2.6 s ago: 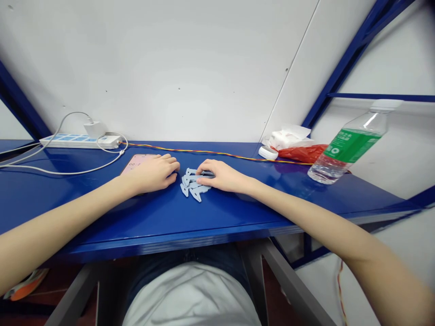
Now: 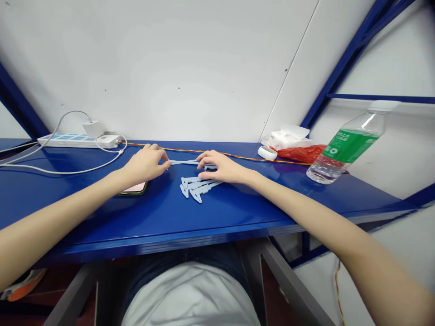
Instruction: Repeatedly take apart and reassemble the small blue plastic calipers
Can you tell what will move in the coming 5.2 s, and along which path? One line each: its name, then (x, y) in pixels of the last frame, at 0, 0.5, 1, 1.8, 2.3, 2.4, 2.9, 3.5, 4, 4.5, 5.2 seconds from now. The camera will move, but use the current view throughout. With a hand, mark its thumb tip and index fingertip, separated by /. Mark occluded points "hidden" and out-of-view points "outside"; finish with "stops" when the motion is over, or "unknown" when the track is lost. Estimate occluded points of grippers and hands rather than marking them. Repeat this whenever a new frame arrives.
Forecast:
small blue plastic caliper: (203, 189) (203, 189) (203, 189) (203, 189) (203, 189) (203, 189) (203, 189) (203, 191) (197, 167) (186, 164) hidden
small blue plastic caliper: (193, 186) (193, 186) (193, 186) (193, 186) (194, 180) (194, 176) (186, 157) hidden hidden hidden hidden
small blue plastic caliper: (194, 179) (196, 172) (195, 163) hidden hidden hidden hidden hidden hidden hidden hidden
left hand: (171, 163)/(166, 165) (182, 169)/(175, 175) (186, 164)/(181, 172) (174, 165)/(165, 172) (182, 172)/(173, 180) (186, 173)/(176, 181) (173, 157)/(167, 164) (174, 166)/(165, 173) (189, 168)/(182, 177) (167, 162)/(160, 165) (176, 166)/(177, 169)
right hand: (199, 176)/(199, 173) (198, 175)/(199, 174) (195, 168)/(196, 166) (197, 184)/(197, 183) (195, 183)/(198, 181) (196, 180)/(198, 178) (210, 164)/(210, 162) (202, 198)/(202, 195) (202, 172)/(203, 170) (218, 169)/(210, 161) (213, 165)/(210, 158)

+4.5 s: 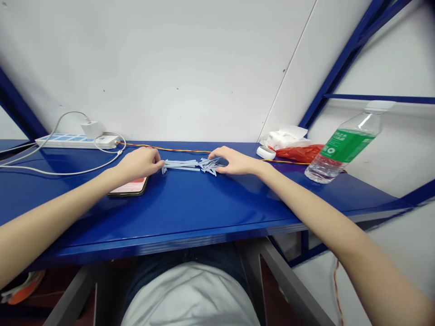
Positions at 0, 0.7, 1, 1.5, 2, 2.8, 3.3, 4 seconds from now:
small blue plastic caliper: (185, 164) hidden hidden hidden hidden (191, 165) (193, 166) (194, 169)
left hand: (166, 162)/(159, 166) (175, 166)/(176, 169) (171, 164)/(173, 168) (168, 162)/(167, 166) (170, 161)/(168, 162) (177, 167)/(170, 169) (177, 168)/(171, 170) (184, 172)/(177, 170)
right hand: (217, 169)/(209, 161) (212, 165)/(209, 158) (213, 163)/(210, 157) (214, 161)/(214, 157) (215, 161)/(215, 159) (209, 166)/(208, 166) (207, 167)/(206, 167) (200, 171)/(201, 168)

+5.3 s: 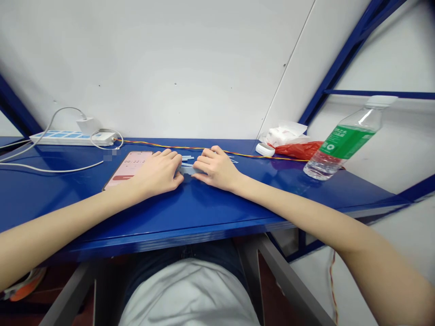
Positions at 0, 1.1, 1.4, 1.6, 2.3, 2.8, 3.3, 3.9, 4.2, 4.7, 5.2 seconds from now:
small blue plastic caliper: (188, 169) (192, 176) (196, 179) stops
small blue plastic caliper: hidden hidden hidden hidden hidden (181, 159) (183, 162) (189, 159) (189, 159) (190, 163) (190, 157)
left hand: (177, 171)/(176, 172) (169, 166)/(169, 164) (166, 163)/(166, 163) (165, 162)/(164, 163) (168, 160)/(166, 161) (168, 160)/(166, 162) (169, 162)/(166, 163) (168, 159)/(164, 160) (169, 158)/(165, 161) (177, 162)/(171, 164) (173, 159)/(170, 152)
right hand: (192, 173)/(195, 170) (195, 179)/(200, 177) (208, 164)/(208, 162) (217, 158)/(217, 158) (217, 155)/(216, 156) (212, 159)/(211, 161) (208, 164)/(208, 164) (205, 159)/(207, 156) (205, 159)/(207, 156) (197, 164)/(201, 161) (200, 160)/(204, 158)

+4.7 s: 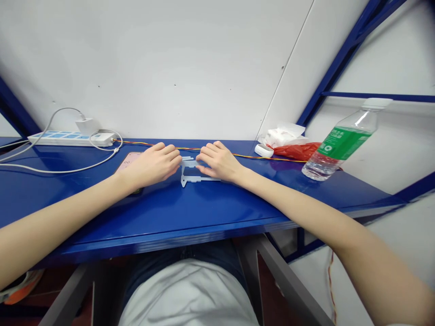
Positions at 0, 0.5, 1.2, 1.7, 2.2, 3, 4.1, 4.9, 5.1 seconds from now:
small blue plastic caliper: (190, 163) (190, 157) (190, 162) (190, 166) (189, 167) (194, 164) (195, 174) stops
left hand: (177, 162)/(171, 165) (174, 160)/(171, 153) (177, 164)/(177, 159) (177, 168)/(173, 171) (177, 168)/(177, 168) (178, 172)/(177, 173) (164, 161)/(162, 164) (167, 161)/(164, 160) (169, 161)/(165, 161)
right hand: (198, 164)/(201, 161) (201, 160)/(204, 159) (197, 164)/(201, 163) (196, 167)/(200, 165) (194, 168)/(198, 168) (198, 166)/(202, 165) (218, 156)/(217, 157) (209, 162)/(210, 161) (208, 161)/(210, 159)

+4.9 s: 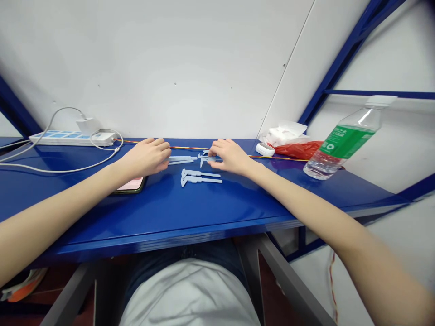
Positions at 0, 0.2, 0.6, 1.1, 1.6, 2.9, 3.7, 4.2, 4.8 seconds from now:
small blue plastic caliper: (183, 158) (184, 158) (191, 161) (193, 163) (194, 161) (194, 157) (194, 170) stops
left hand: (168, 160)/(164, 160) (169, 160)/(166, 160) (171, 162)/(168, 163) (179, 165)/(175, 166) (180, 165)/(175, 163) (170, 160)/(171, 159) (166, 165)/(165, 169) (163, 162)/(163, 164) (164, 157)/(163, 158)
right hand: (210, 161)/(211, 160) (209, 160)/(211, 158) (206, 162)/(207, 161) (199, 166)/(201, 162) (200, 163)/(204, 162) (199, 162)/(204, 160) (199, 168)/(200, 171) (220, 151)/(220, 152) (217, 151)/(217, 155)

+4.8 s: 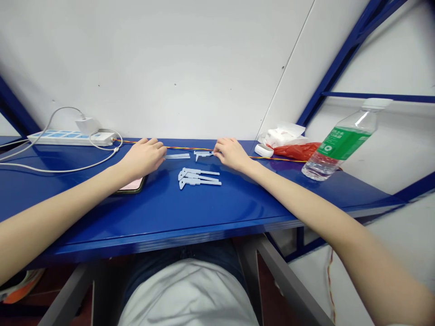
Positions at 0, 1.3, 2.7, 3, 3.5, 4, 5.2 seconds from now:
small blue plastic caliper: (178, 157) (192, 157) (190, 162) (193, 154) (198, 163) (193, 167) (195, 169)
left hand: (163, 157)/(162, 158) (177, 159)/(175, 154) (170, 162)/(178, 161) (172, 158)/(172, 157) (171, 165)/(172, 160) (166, 163)/(166, 164) (166, 160)/(165, 161)
right hand: (216, 152)/(216, 156) (200, 159)/(202, 157) (197, 163)/(199, 162) (200, 158)/(204, 159) (199, 165)/(204, 167) (196, 167)/(198, 169) (215, 160)/(217, 162)

